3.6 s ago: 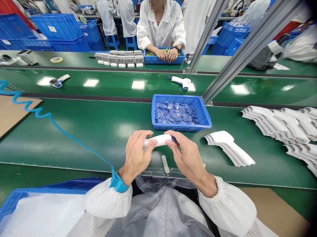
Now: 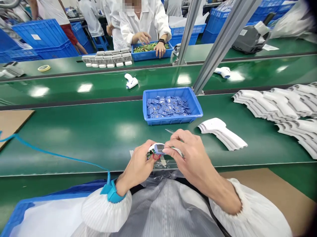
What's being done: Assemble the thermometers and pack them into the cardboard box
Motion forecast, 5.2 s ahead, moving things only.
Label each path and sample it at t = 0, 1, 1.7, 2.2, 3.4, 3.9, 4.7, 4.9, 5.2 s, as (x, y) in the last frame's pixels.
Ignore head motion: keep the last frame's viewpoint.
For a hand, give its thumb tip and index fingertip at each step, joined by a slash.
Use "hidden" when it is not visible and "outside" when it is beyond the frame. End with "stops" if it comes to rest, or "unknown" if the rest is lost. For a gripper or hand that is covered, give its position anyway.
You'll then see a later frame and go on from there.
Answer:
white and blue thermometer body: (158, 149) (159, 145) (156, 148) (160, 149) (154, 151) (133, 139) (142, 128) (143, 129) (151, 136)
white thermometer cover shell: (220, 128) (221, 127) (157, 142) (158, 153) hidden hidden hidden hidden hidden
left hand: (160, 150)/(159, 152) (151, 139)/(156, 140) (157, 147)/(157, 140) (162, 157)/(159, 141) (160, 155)/(159, 150) (127, 143)/(126, 134) (147, 134)/(145, 129) (148, 135)/(147, 127) (148, 137)/(148, 136)
right hand: (166, 144)/(166, 150) (223, 135)/(224, 132) (166, 147)/(166, 139) (160, 160)/(161, 160) (150, 129)/(155, 144) (154, 108)/(154, 107) (150, 123)/(143, 122) (148, 128)/(140, 122) (157, 135)/(153, 133)

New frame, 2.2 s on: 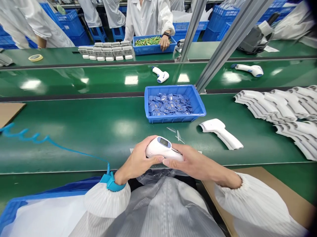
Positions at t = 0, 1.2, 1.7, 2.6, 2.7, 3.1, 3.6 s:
white and blue thermometer body: (163, 147) (157, 150) (134, 137) (145, 126) (146, 127) (154, 135) (151, 144)
left hand: (165, 156)/(162, 139) (162, 154)/(161, 149) (128, 141)/(127, 132) (150, 132)/(148, 127) (152, 133)/(150, 124) (151, 136)/(151, 134) (144, 133)/(141, 139)
right hand: (163, 159)/(164, 159) (153, 127)/(157, 143) (156, 105)/(155, 104) (155, 121)/(146, 119) (153, 126)/(144, 119) (161, 134)/(157, 132) (160, 141)/(159, 143)

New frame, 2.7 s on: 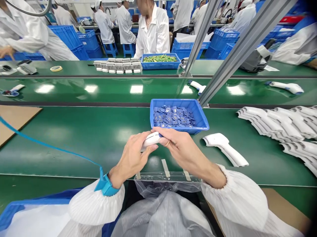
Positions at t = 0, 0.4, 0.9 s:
white and blue thermometer body: (153, 138) (160, 146) (156, 154)
left hand: (157, 144)/(156, 135) (157, 147)/(156, 145) (149, 144)/(146, 149)
right hand: (159, 138)/(151, 131) (166, 146)/(162, 143) (165, 153)/(163, 155)

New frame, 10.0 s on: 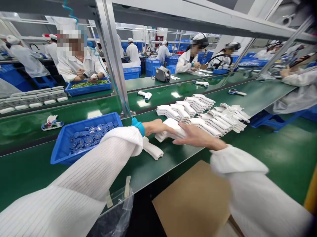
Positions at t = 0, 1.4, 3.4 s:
stack of white shells: (169, 129) (156, 134) (152, 155)
left hand: (177, 133)/(167, 131) (117, 166)/(121, 153) unknown
right hand: (176, 141)/(176, 129) (156, 141)/(164, 141) outside

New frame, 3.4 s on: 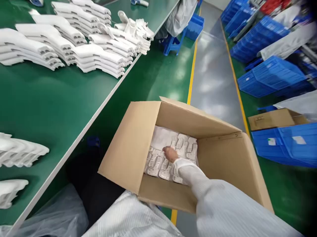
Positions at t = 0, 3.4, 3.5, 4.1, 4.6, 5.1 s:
stack of white shells: (20, 151) (20, 151) (20, 151) (20, 151) (20, 151) (37, 137)
stack of white shells: hidden (174, 147) (172, 148) (97, 137) (46, 91) outside
right hand: (163, 151)/(165, 149) (170, 146)/(169, 143) (170, 147)/(169, 146) (115, 145)/(82, 119) (70, 103)/(70, 86) (16, 124)/(34, 105)

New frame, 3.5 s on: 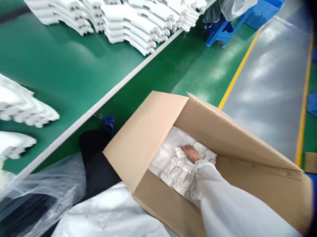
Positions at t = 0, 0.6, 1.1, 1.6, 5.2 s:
stack of white shells: (24, 104) (24, 104) (24, 104) (51, 101) (70, 85)
stack of white shells: (184, 153) hidden (16, 35) outside hidden
right hand: (182, 152)/(182, 150) (116, 136)/(87, 88) (90, 73)/(93, 53) (35, 81)/(55, 65) (182, 178)/(185, 175)

